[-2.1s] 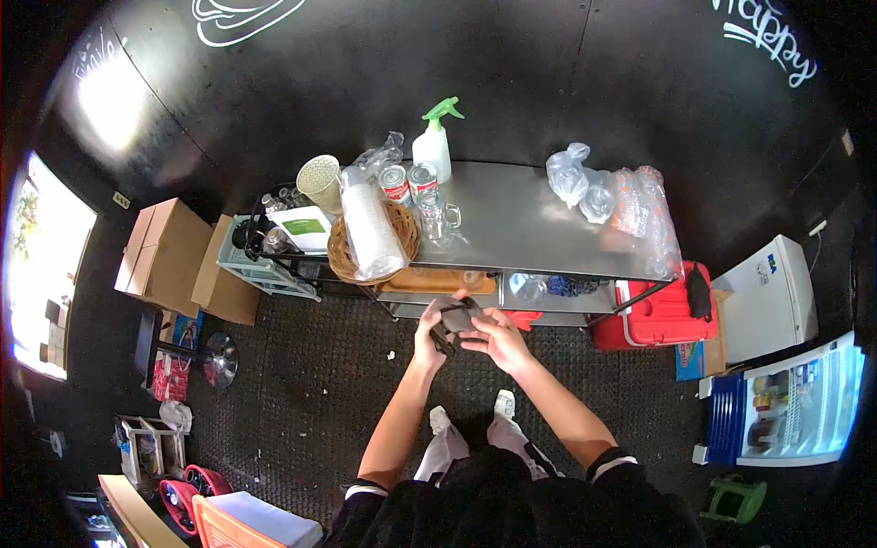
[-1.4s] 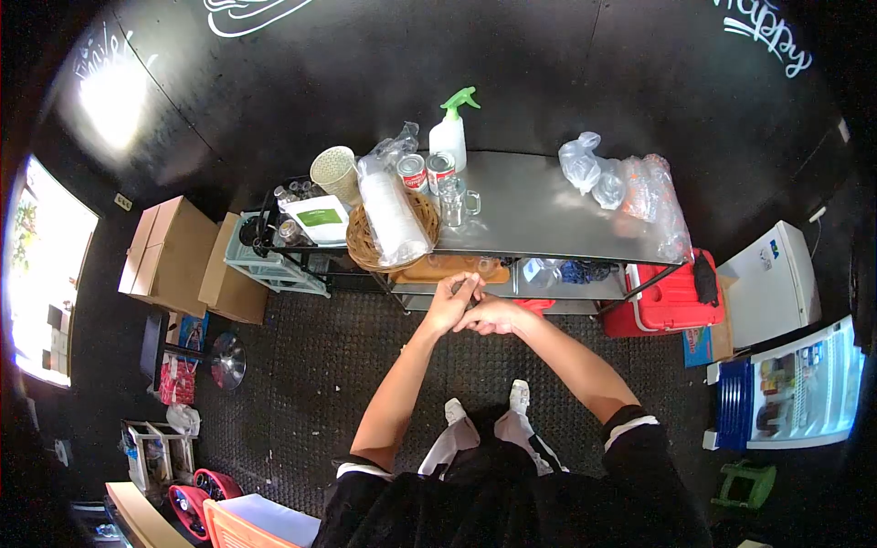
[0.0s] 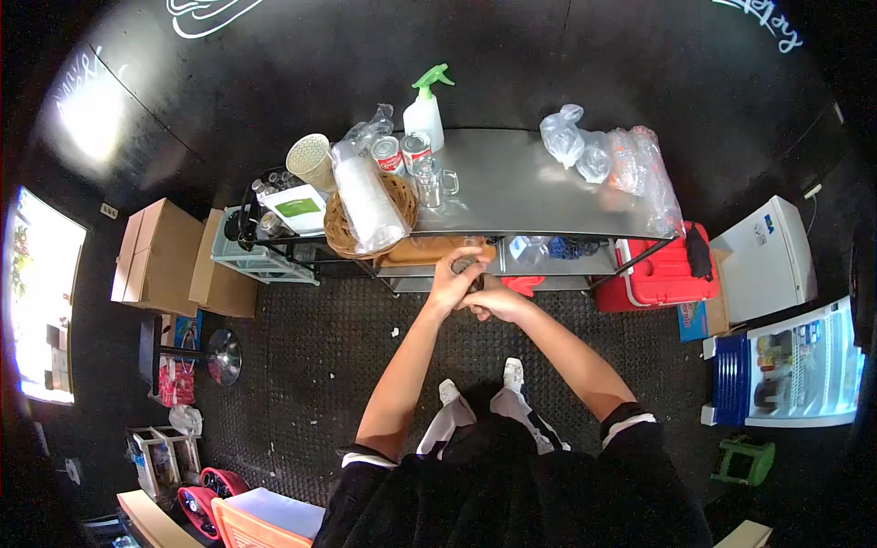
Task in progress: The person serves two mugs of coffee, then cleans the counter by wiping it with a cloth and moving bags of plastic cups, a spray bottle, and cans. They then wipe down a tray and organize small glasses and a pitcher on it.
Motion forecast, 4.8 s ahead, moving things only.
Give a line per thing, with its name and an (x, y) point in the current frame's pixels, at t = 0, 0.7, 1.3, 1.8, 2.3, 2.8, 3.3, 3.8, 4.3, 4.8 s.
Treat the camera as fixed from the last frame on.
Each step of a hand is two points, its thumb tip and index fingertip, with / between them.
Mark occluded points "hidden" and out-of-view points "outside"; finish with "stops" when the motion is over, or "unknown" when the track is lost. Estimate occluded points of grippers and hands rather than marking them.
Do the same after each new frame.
gray-brown cloth with black trim: (470, 274) (489, 272) (477, 271) (469, 272) (457, 278) (533, 179) (506, 160) (515, 157) (496, 181) (494, 186)
clear glass mug: (430, 185) (430, 185) (430, 185) (430, 185) (430, 185) (430, 185) (430, 185) (428, 185) (418, 170) (329, 171)
left hand: (480, 257)/(480, 246) (499, 249)/(509, 230) (468, 244)/(472, 231) (442, 263)/(437, 247) (439, 261)/(432, 253) (510, 144)/(499, 131) (439, 178)/(412, 152) (441, 180)/(417, 167) (443, 162)/(414, 152) (338, 180)/(311, 161)
right hand: (458, 297)/(460, 288) (472, 297)/(480, 295) (483, 267)/(486, 253) (501, 236)/(493, 225) (519, 244)/(522, 237) (569, 146)/(572, 133) (481, 156)/(490, 140) (490, 160)/(488, 142) (481, 193)/(474, 175) (329, 166)/(315, 130)

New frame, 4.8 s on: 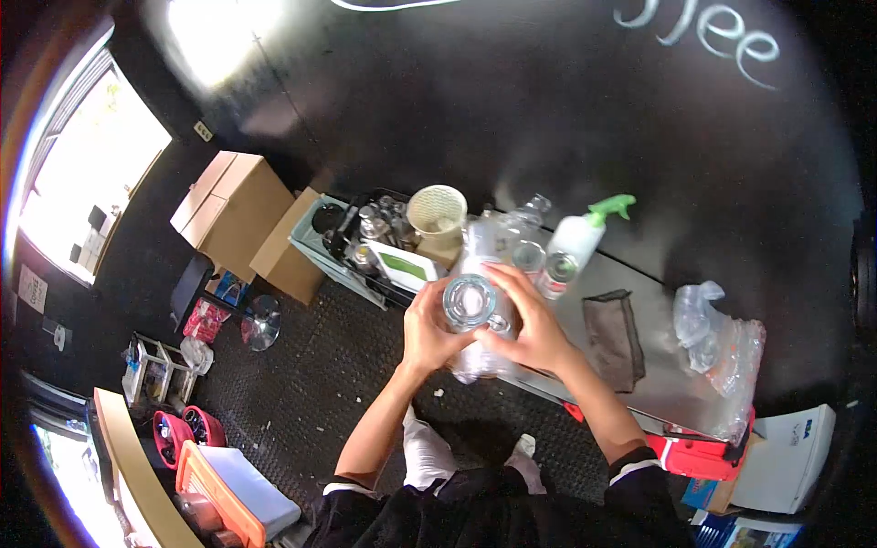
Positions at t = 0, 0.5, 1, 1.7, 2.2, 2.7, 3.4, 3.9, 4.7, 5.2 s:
clear glass mug: (473, 304) (319, 285) (309, 270) (293, 247) (332, 242) (334, 244) (339, 243) (339, 243) hidden hidden
left hand: (480, 322)/(456, 278) (318, 295)/(308, 263) (307, 279)/(299, 252) (294, 247)/(292, 229) (309, 251)/(307, 234) (312, 254)/(311, 240) (308, 249)/(308, 234) (294, 309)/(298, 303) (404, 411)/(413, 405) (584, 426)/(596, 413)
right hand: (484, 326)/(485, 266) (305, 294)/(304, 254) (295, 272)/(299, 242) (286, 249)/(293, 228) (325, 243)/(338, 227) (331, 247)/(339, 229) (325, 252)/(331, 234) (320, 327)/(327, 331) (431, 512)/(430, 518) (595, 453)/(602, 449)

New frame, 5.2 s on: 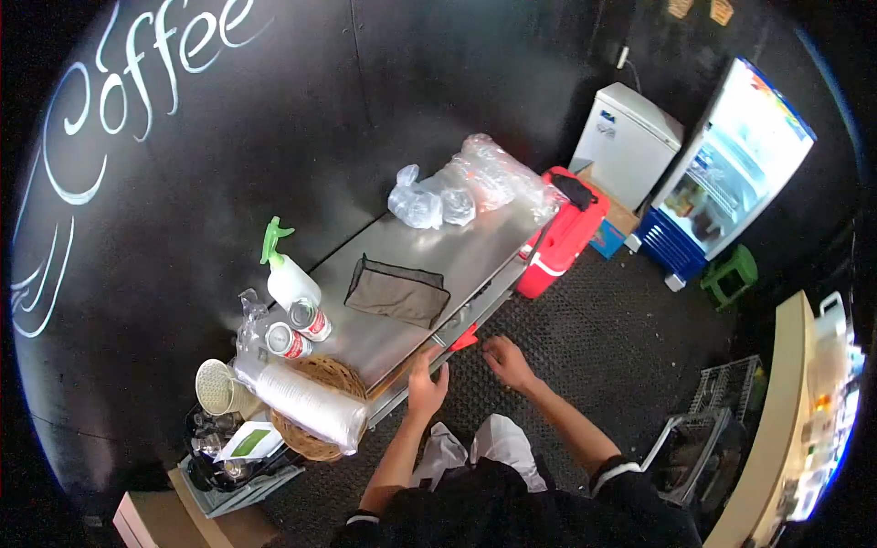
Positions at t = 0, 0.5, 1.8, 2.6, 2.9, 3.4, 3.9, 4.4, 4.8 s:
gray-brown cloth with black trim: (396, 292) (415, 293) (478, 251) (471, 259) (387, 254) (399, 264) (411, 277) (390, 314) (372, 344)
left hand: (445, 362)/(437, 346) (423, 289)/(410, 278) (425, 289)/(410, 280) (407, 296)/(390, 288) (383, 326)/(361, 315) (369, 342)/(348, 328) (378, 356)/(358, 346) (329, 394)/(308, 389) (298, 447)/(281, 448)
right hand: (485, 355)/(485, 346) (414, 301)/(400, 283) (471, 253)/(467, 234) (468, 271)/(458, 251) (372, 265)/(364, 247) (386, 291)/(370, 276) (402, 297)/(388, 279) unknown

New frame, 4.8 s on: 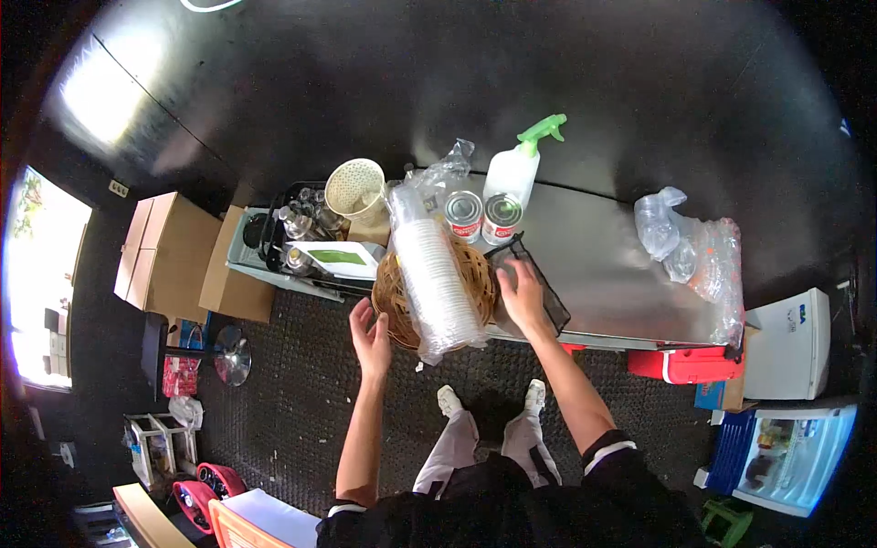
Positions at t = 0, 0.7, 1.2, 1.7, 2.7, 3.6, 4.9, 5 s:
long sleeve of plastic cups: (432, 277) (430, 276) (478, 270) (638, 226) (733, 281) (750, 293) (739, 303) (739, 303)
left hand: (385, 311)/(367, 296) (421, 273)/(404, 265) (488, 284)/(455, 251) (665, 279)/(635, 220) (734, 326)/(732, 277) (738, 328)/(745, 281) (594, 314)/(592, 285) (533, 314)/(524, 288)
right hand: (490, 275)/(501, 256) (436, 310)/(456, 259) (511, 367)/(527, 282) (629, 314)/(667, 259) (704, 327)/(735, 311) (790, 303)/(784, 285) (637, 300)/(641, 296) (568, 312)/(571, 303)

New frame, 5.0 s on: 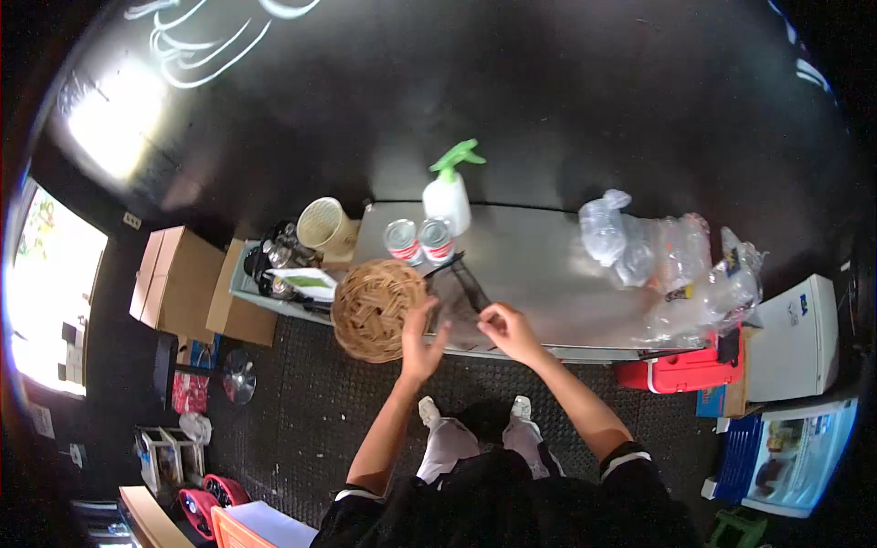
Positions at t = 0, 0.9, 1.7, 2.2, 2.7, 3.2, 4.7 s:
gray-brown cloth with black trim: (458, 301) (458, 301) (542, 253) (563, 288) (607, 315) (604, 316) (398, 242)
round wicker basket: (380, 311) (377, 320) (385, 283) (496, 269) (534, 246) stops
red and white can: (403, 242) (403, 242) (403, 242) (403, 242) (403, 242) (403, 242) (289, 273)
left hand: (445, 323)/(434, 299) (341, 328)/(342, 318) (341, 304)/(338, 293) (448, 274)/(442, 261) (505, 254)/(494, 248) (511, 259)/(488, 251) (301, 277)/(285, 255)
right hand: (481, 320)/(486, 313) (416, 325)/(427, 319) (530, 242)/(548, 227) (521, 289)/(530, 261) (597, 321)/(613, 298) (595, 323)/(614, 301) (378, 234)/(391, 214)

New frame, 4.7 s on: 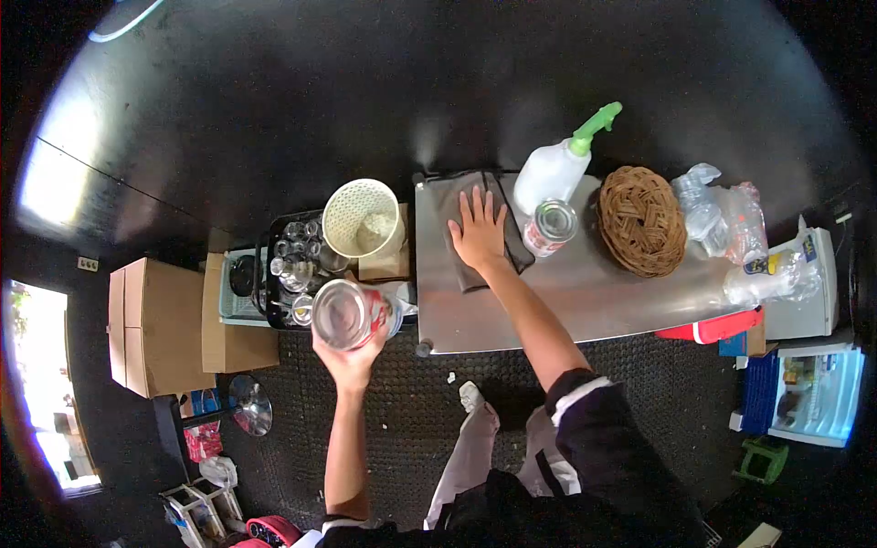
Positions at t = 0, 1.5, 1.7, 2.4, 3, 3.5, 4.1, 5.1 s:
gray-brown cloth with black trim: (482, 230) (502, 306) (502, 306) (502, 306) (495, 308) (583, 284) (521, 232) (468, 259)
red and white can: (354, 315) (619, 297) (671, 299) (682, 295) stops
red and white can: (551, 227) (681, 295) (708, 298) (714, 287) stops
white spray bottle with green trigger: (555, 171) (555, 171) (555, 171) (555, 171) (555, 171) (555, 165) (419, 193) (334, 225)
left hand: (385, 321)/(340, 289) (649, 314)/(627, 276) (690, 316)/(677, 281) (693, 309)/(682, 272) (526, 222)/(511, 197) (574, 189)/(532, 142) (458, 210)/(387, 181) (381, 250)/(311, 216)
right hand: (452, 223)/(465, 193) (680, 308)/(702, 267) (704, 306)/(728, 275) (709, 300)/(731, 265) (465, 307)/(454, 282) (565, 274)/(569, 243) (504, 213)/(512, 186) (442, 261)/(426, 240)

